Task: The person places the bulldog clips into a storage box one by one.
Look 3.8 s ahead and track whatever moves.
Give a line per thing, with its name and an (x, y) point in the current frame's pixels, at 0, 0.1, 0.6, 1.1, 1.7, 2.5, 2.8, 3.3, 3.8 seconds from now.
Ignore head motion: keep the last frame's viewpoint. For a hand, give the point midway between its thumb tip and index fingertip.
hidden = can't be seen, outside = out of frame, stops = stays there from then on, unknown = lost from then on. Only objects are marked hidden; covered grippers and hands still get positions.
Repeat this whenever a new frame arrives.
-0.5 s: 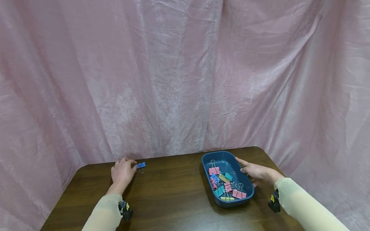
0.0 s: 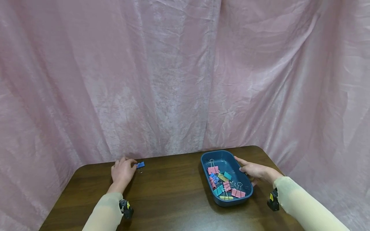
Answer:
blue bulldog clip: (140, 165) (140, 165) (140, 165) (141, 166) (140, 167) (138, 166) (139, 164) (142, 162) (149, 157)
left hand: (135, 163) (135, 163) (136, 164) (136, 165) (136, 164) (134, 160) (135, 160) (138, 157) (145, 153)

